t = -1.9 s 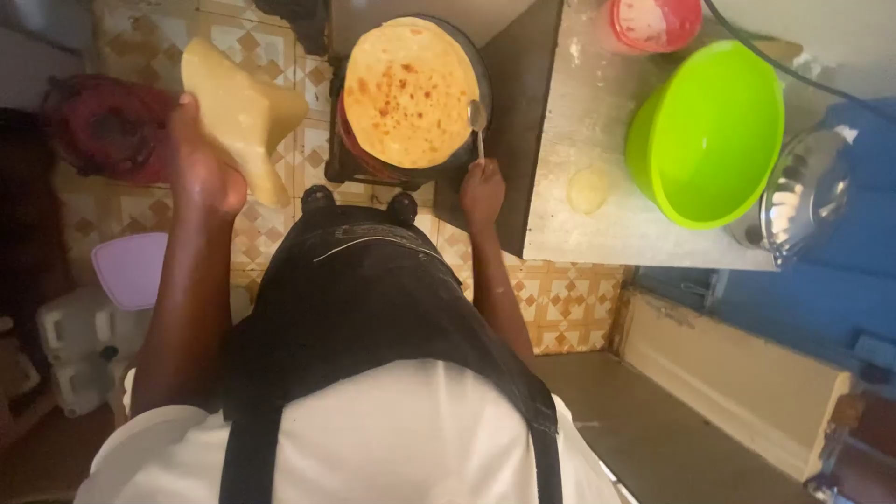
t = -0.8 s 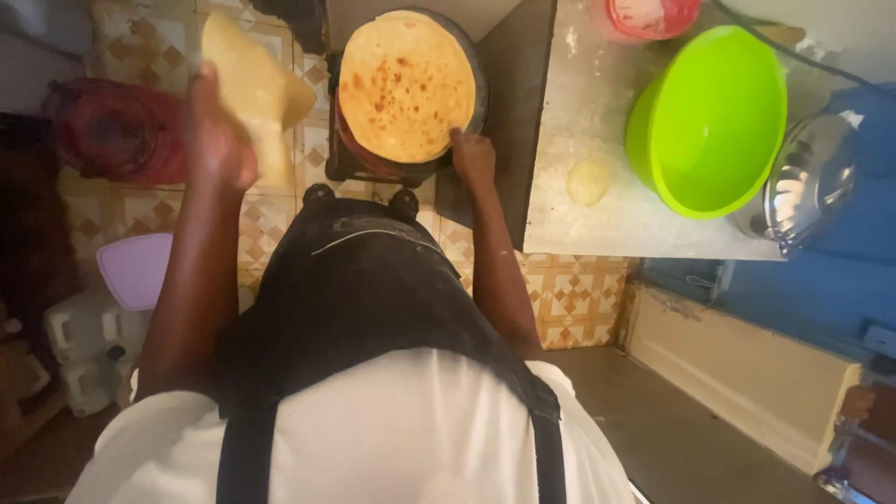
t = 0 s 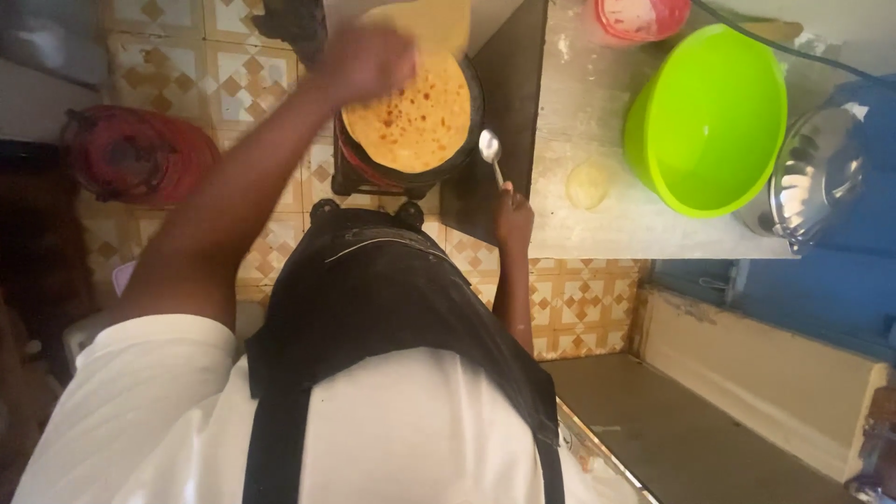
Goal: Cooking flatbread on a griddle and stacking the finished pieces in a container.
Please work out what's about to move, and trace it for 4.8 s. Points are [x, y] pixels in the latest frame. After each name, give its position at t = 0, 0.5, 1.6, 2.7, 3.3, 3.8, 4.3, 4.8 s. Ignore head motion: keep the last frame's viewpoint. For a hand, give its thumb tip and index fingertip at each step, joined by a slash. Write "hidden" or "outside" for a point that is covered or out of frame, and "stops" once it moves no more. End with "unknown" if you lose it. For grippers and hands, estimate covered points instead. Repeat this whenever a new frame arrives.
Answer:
metal spoon: [494, 158] [505, 186] [578, 128] [513, 82] [604, 185] [512, 170] [452, 148] [443, 137]
pale uncooked flatbread: [417, 28] [410, 96] [404, 102] [401, 104] [401, 104] [405, 101] [396, 101] [371, 81]
stack of browned flatbreads: [409, 119] hidden hidden hidden hidden hidden hidden [415, 84]
small clear cup of oil: [587, 185] [587, 185] [539, 126] [515, 69] [559, 163] [584, 189] stops
left hand: [401, 98]/[387, 97] [415, 157]/[407, 148] [397, 137]/[400, 111] [325, 198]/[326, 202] [344, 185]/[342, 186] [412, 139]/[409, 108] [413, 113]/[406, 96] [378, 71]/[405, 66]
right hand: [505, 186]/[498, 210] [511, 217]/[497, 231] [559, 158]/[558, 172] [528, 102]/[529, 115] [555, 192]/[562, 211] [518, 213]/[509, 209] [457, 155]/[443, 168] [411, 152]/[412, 169]

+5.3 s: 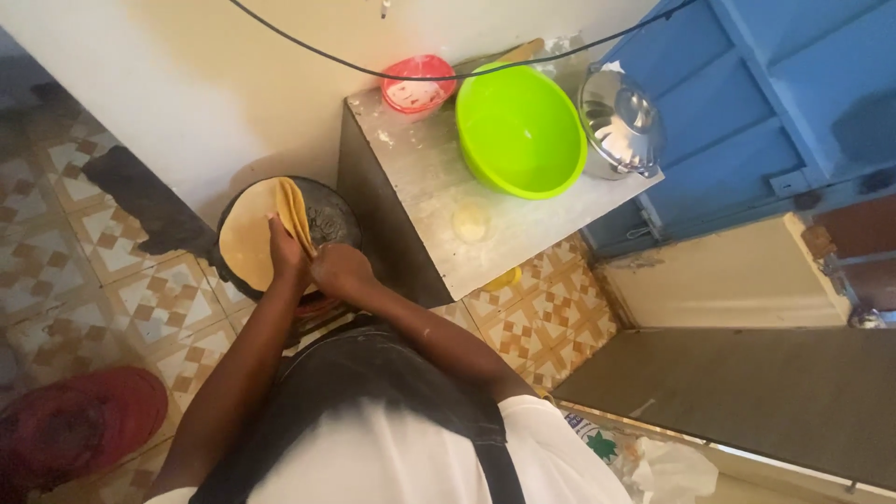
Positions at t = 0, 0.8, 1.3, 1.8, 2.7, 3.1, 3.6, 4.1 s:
metal spoon: [311, 246] [359, 240] [374, 238] [349, 274] [336, 300] [259, 291] [119, 444] [123, 413]
pale uncooked flatbread: [259, 231] [293, 234] [293, 234] [291, 236] [287, 246] [280, 248] [286, 244] [287, 238]
left hand: [272, 212]/[284, 209] [330, 242]/[282, 219] [323, 259]/[280, 212] [312, 241]/[307, 229] [311, 268]/[299, 299] [279, 310]/[297, 301] [162, 449]/[171, 433] [157, 430]/[177, 413]
right hand: [315, 260]/[323, 271] [368, 250]/[368, 263] [395, 250]/[389, 262] [365, 277]/[370, 280] [368, 304]/[358, 308] [296, 323]/[290, 333] [265, 255]/[264, 222] [270, 243]/[284, 210]

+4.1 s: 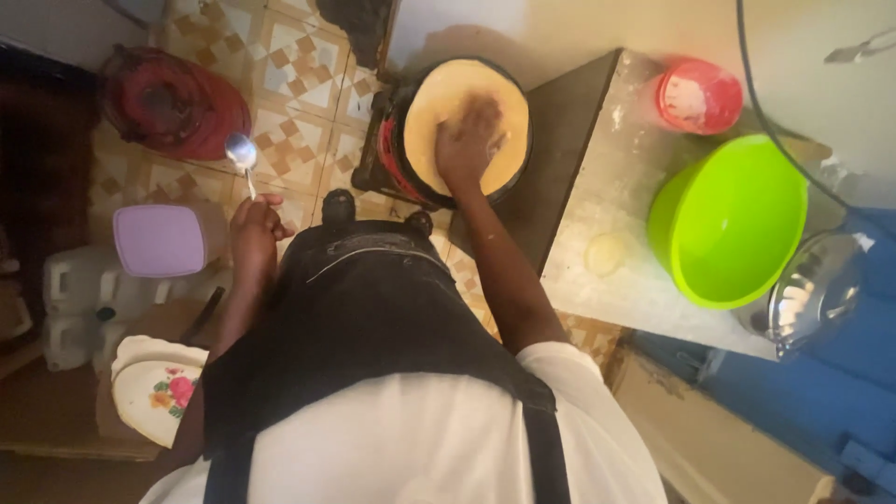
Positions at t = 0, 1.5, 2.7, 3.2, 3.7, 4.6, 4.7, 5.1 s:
metal spoon: [246, 165] [274, 163] [282, 154] [396, 130] [532, 172] [449, 150] [455, 154] [515, 207]
pale uncooked flatbread: [466, 129] [467, 134] [459, 130] [472, 127] [470, 126] [415, 112] [418, 116] [469, 133]
left hand: [260, 203]/[281, 200] [280, 197]/[301, 200] [289, 186]/[307, 185] [405, 161]/[419, 151] [483, 171]/[476, 107] [422, 103]/[446, 95] [408, 103]/[441, 96] [495, 142]/[490, 104]
right hand: [447, 118]/[483, 100] [429, 129]/[448, 98] [431, 124]/[459, 99] [400, 176]/[394, 162] [532, 206]/[520, 197] [444, 189]/[443, 205] [450, 194]/[445, 217] [512, 225]/[503, 245]

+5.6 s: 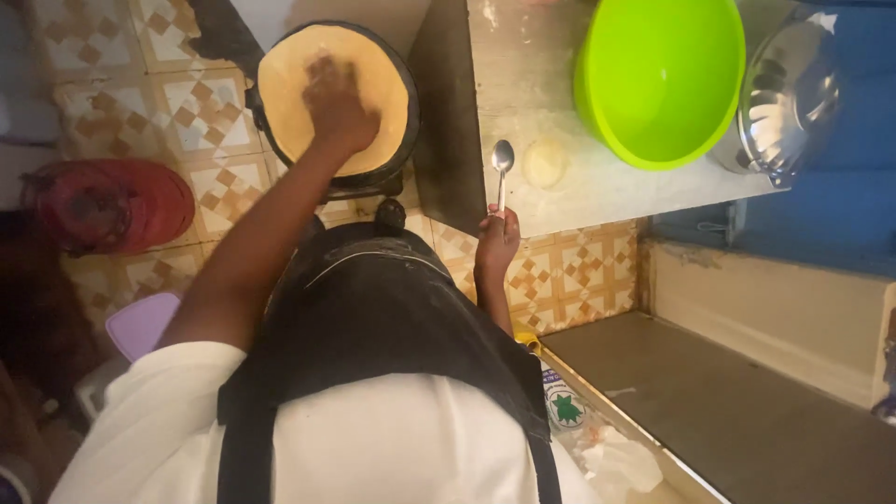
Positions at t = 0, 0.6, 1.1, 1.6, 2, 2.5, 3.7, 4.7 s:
metal spoon: [503, 172] [449, 168] [412, 153] [344, 145] [337, 128] [133, 220] [138, 260] [141, 246]
pale uncooked flatbread: [333, 101] [333, 100] [333, 105] [281, 110] [318, 96] [319, 102] [330, 104] [321, 116]
left hand: [375, 112]/[355, 62] [373, 108]/[339, 67] [344, 115]/[334, 79] [275, 118]/[315, 100] [344, 157]/[367, 156] [184, 252]/[185, 238] [156, 276]/[181, 274] [166, 275]/[188, 270]
right hand: [501, 214]/[485, 210] [462, 206]/[447, 205] [425, 170]/[439, 184] [355, 200]/[364, 183] [345, 181]/[336, 183] [311, 113]/[299, 68] [303, 98]/[301, 62] [291, 109]/[303, 67]

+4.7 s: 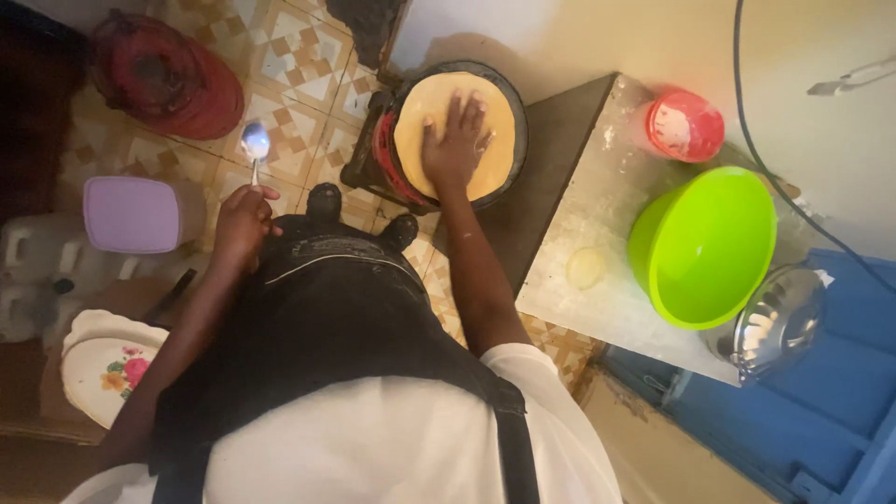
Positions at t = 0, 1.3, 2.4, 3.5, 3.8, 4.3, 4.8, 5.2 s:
metal spoon: [255, 157] [523, 185] [460, 151] [525, 230] [529, 225] [514, 188] [462, 157] [516, 205]
pale uncooked flatbread: [455, 137] [464, 137] [424, 112] [463, 127] [470, 129] [477, 133] [440, 119] [475, 130]
left hand: [259, 192]/[278, 197] [493, 162]/[496, 116] [413, 106]/[436, 104] [509, 138]/[510, 97] [489, 172]/[508, 155] [466, 143]/[503, 110] [415, 106]/[453, 99] [487, 184]/[479, 189]
right hand: [432, 117]/[460, 92] [518, 222]/[504, 214] [460, 192]/[452, 210] [522, 261]/[506, 251] [527, 251]/[515, 248] [518, 202]/[507, 201] [453, 195]/[453, 198] [509, 233]/[497, 226]

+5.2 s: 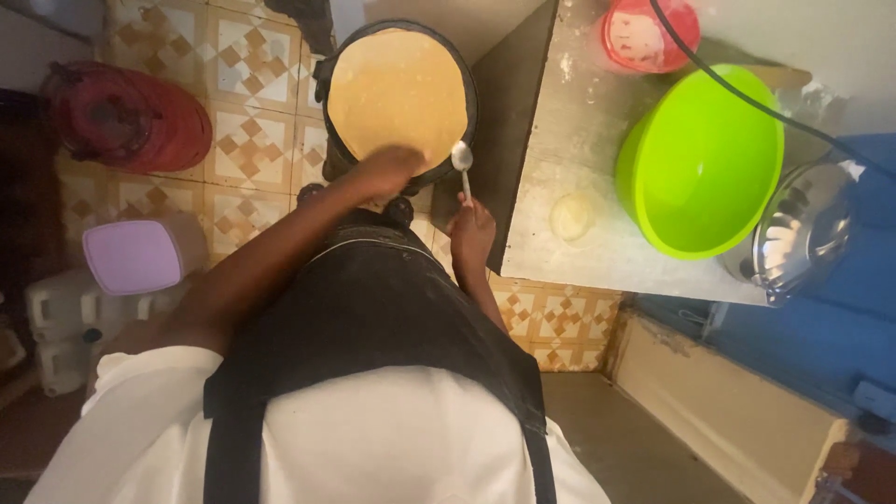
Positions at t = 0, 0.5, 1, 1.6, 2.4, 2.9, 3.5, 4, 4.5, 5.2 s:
metal spoon: [463, 171] [247, 95] [94, 213] [108, 187] [134, 187] [141, 186] [130, 201] [148, 193] [207, 142] [481, 142]
pale uncooked flatbread: [396, 101] [385, 102] [382, 99] [376, 106] [384, 113] [390, 111] [388, 115] [376, 120] [378, 111] [396, 105]
left hand: [426, 156]/[426, 162] [295, 143]/[306, 134] [136, 224]/[155, 229] [147, 210]/[167, 215] [174, 219]/[193, 219] [171, 216]/[196, 220] [160, 224]/[188, 231] [173, 216]/[202, 224] [253, 173]/[267, 158] [424, 146]/[398, 91]
right hand: [462, 203]/[450, 198] [379, 125]/[390, 97] [361, 103]/[376, 63] [338, 120]/[328, 83] [345, 114]/[351, 70] [360, 99]/[378, 63] [354, 94]/[382, 60] [343, 108]/[344, 69] [309, 156]/[314, 150] [484, 176]/[482, 179]

